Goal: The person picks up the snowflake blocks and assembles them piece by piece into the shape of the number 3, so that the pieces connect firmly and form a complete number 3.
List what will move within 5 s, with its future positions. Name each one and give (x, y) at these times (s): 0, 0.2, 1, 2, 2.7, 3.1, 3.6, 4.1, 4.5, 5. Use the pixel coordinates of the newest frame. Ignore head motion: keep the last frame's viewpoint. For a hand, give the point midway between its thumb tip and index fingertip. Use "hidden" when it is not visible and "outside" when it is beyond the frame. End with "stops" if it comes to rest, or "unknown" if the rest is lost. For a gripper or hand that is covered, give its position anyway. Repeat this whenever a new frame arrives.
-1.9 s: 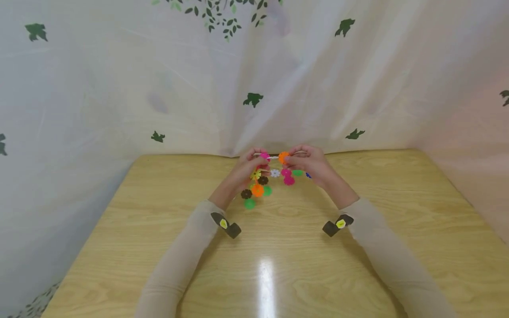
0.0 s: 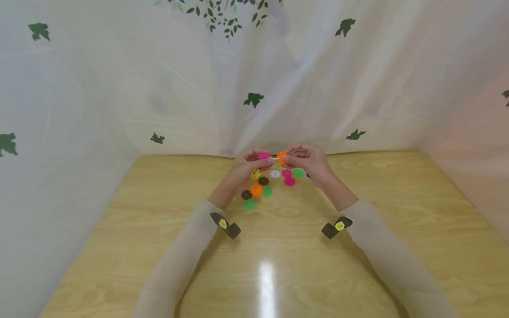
multicolored snowflake block chain: (256, 174) (256, 174) (257, 173) (263, 186) (264, 189) (265, 189) (265, 190) stops
orange snowflake block: (282, 158) (282, 158) (283, 156) (281, 160) (277, 161) (274, 160) stops
blue snowflake block: (309, 175) (309, 175) (309, 175) (309, 175) (309, 175) (309, 175) (311, 174) (307, 174) (285, 161) (283, 161)
right hand: (286, 156) (286, 155) (285, 154) (284, 156) (292, 151) (308, 162) (310, 174) (306, 172) (285, 160) (282, 161)

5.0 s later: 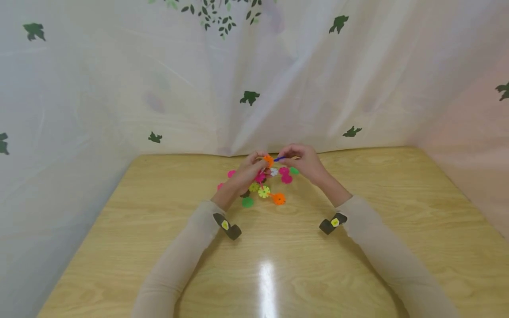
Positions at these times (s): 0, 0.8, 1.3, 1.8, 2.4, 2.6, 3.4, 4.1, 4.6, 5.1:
green snowflake block: (294, 170) (294, 170) (294, 170) (294, 170) (294, 170) (294, 170) (294, 170) (295, 171) (288, 161) (283, 154)
right hand: (279, 159) (279, 159) (278, 161) (279, 162) (279, 162) (279, 162) (284, 161) (296, 172) (291, 158) (285, 151)

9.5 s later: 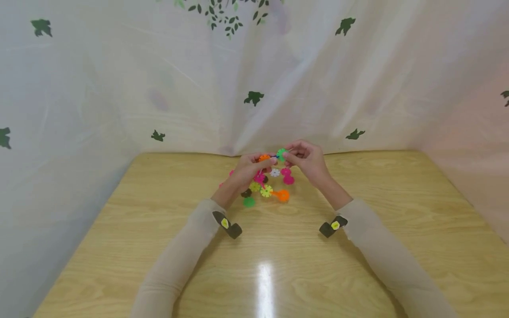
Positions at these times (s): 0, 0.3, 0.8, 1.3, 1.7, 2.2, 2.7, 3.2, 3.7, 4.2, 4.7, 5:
multicolored snowflake block chain: (266, 191) (266, 191) (265, 189) (264, 188) (265, 190) (267, 192) (266, 196) (272, 201) stops
orange snowflake block: (264, 158) (264, 159) (264, 157) (264, 156) (264, 159) (263, 160) (263, 162) (263, 173) (256, 175) stops
blue snowflake block: (274, 157) (274, 157) (274, 156) (274, 156) (274, 157) (273, 159) (274, 161) (267, 166) (261, 170) stops
green snowflake block: (282, 155) (282, 155) (282, 153) (282, 154) (281, 155) (280, 156) (279, 159) (276, 162) (269, 163) (267, 162) stops
left hand: (277, 158) (277, 159) (277, 157) (275, 156) (275, 158) (274, 159) (276, 161) (277, 164) (269, 162) stops
right hand: (284, 152) (285, 153) (285, 151) (284, 152) (284, 153) (283, 154) (282, 156) (279, 159) (286, 164) (287, 177) (290, 182) (292, 181)

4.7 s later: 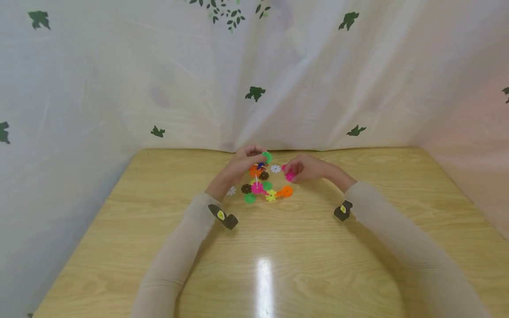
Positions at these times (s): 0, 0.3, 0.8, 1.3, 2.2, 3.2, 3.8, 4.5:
pink snowflake block: (290, 177) (293, 177) (283, 160) (280, 157) (282, 157) (281, 158) (278, 160) (276, 160)
right hand: (291, 178) (293, 177) (284, 159) (280, 158) (281, 158) (280, 160) (291, 164) (289, 172)

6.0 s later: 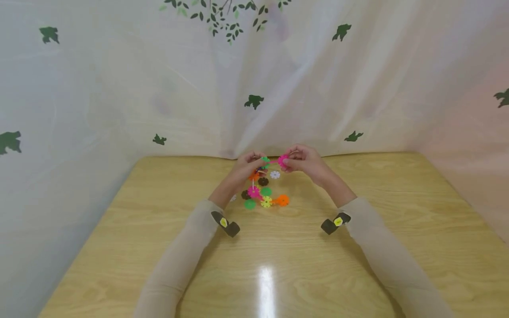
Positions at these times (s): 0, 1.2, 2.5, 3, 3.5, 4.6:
white snowflake block: (275, 175) (275, 175) (275, 175) (275, 175) (275, 175) (289, 166)

